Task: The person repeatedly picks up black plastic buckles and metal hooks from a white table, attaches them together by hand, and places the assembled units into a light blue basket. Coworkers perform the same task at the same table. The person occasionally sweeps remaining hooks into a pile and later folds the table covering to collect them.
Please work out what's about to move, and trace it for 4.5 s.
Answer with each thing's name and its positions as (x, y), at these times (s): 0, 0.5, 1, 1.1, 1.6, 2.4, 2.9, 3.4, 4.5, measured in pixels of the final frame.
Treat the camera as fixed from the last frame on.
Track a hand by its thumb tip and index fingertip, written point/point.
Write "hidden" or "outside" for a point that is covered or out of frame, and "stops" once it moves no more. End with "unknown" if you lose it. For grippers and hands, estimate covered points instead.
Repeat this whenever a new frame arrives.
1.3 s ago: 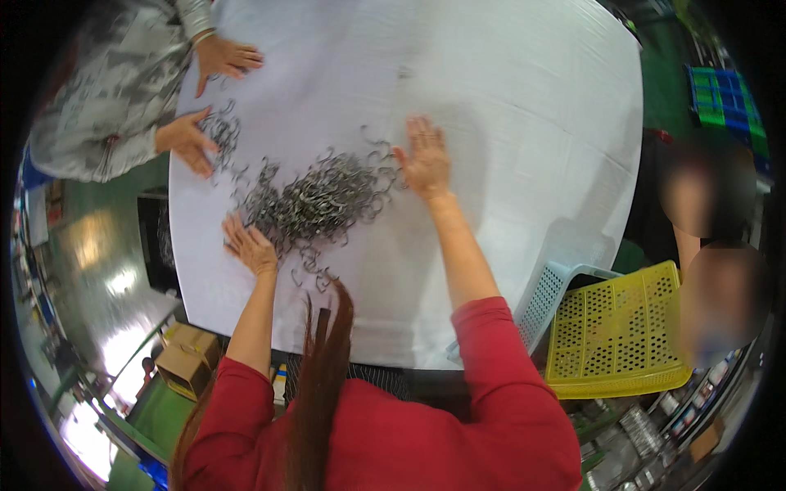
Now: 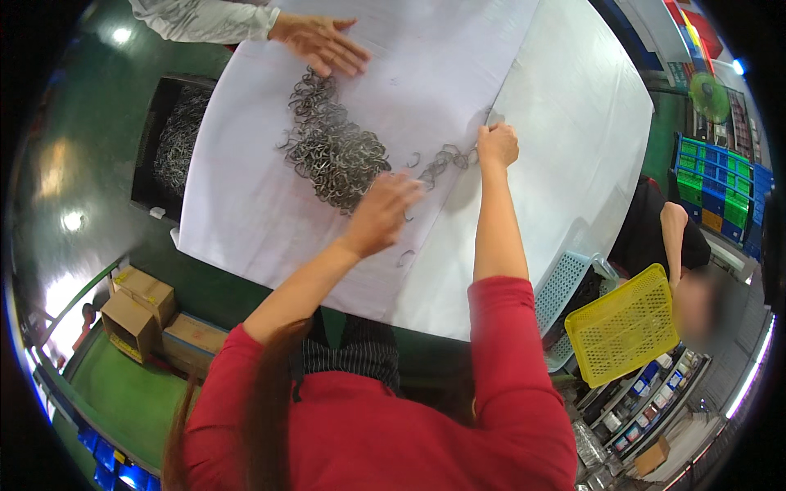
pile of metal hooks: (340, 153) (330, 155) (331, 161) (334, 161) (336, 162) (195, 166) hidden hidden hidden
white table covering sheet: (362, 129) (378, 107) (382, 120) (379, 125) (361, 119) stops
left hand: (401, 211)/(421, 192) (420, 147)/(418, 120) (457, 142)/(459, 116) (426, 144)/(425, 116) (399, 227)/(408, 199) (231, 209)/(239, 190) (182, 193)/(182, 176) (179, 196)/(174, 175) (570, 237)/(579, 211)
right hand: (486, 129)/(492, 133) (493, 135)/(495, 138) (519, 146)/(515, 147) (515, 144)/(513, 144) (430, 170)/(446, 151) (204, 156)/(204, 138) (359, 147)/(377, 131) (193, 153)/(198, 130) (518, 342)/(517, 335)

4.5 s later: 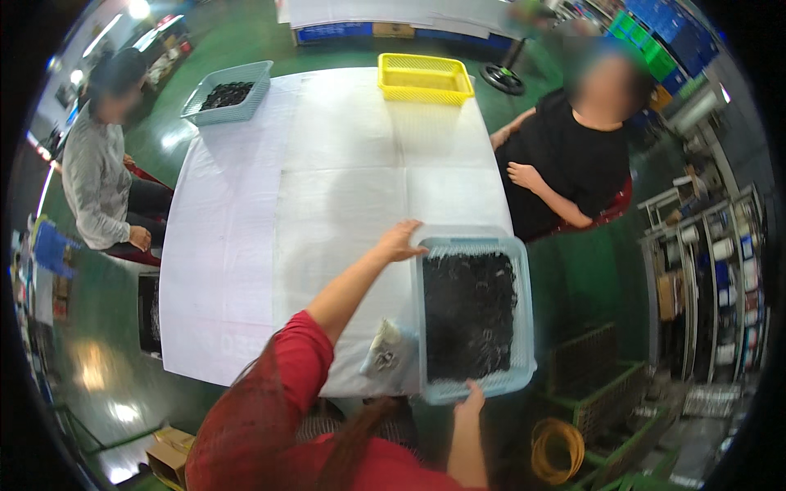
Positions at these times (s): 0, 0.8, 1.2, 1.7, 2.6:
light blue basket of black buckles: (472, 315) (418, 330) (201, 399) (106, 385) (73, 365)
left hand: (422, 253)/(419, 225) (302, 348)/(303, 325) (150, 442)/(146, 429) (110, 444)/(109, 438) (83, 416)/(82, 412)
right hand: (469, 380)/(474, 375) (497, 393)/(505, 366) (263, 427)/(267, 394) (108, 347)/(111, 344) (68, 332)/(70, 329)

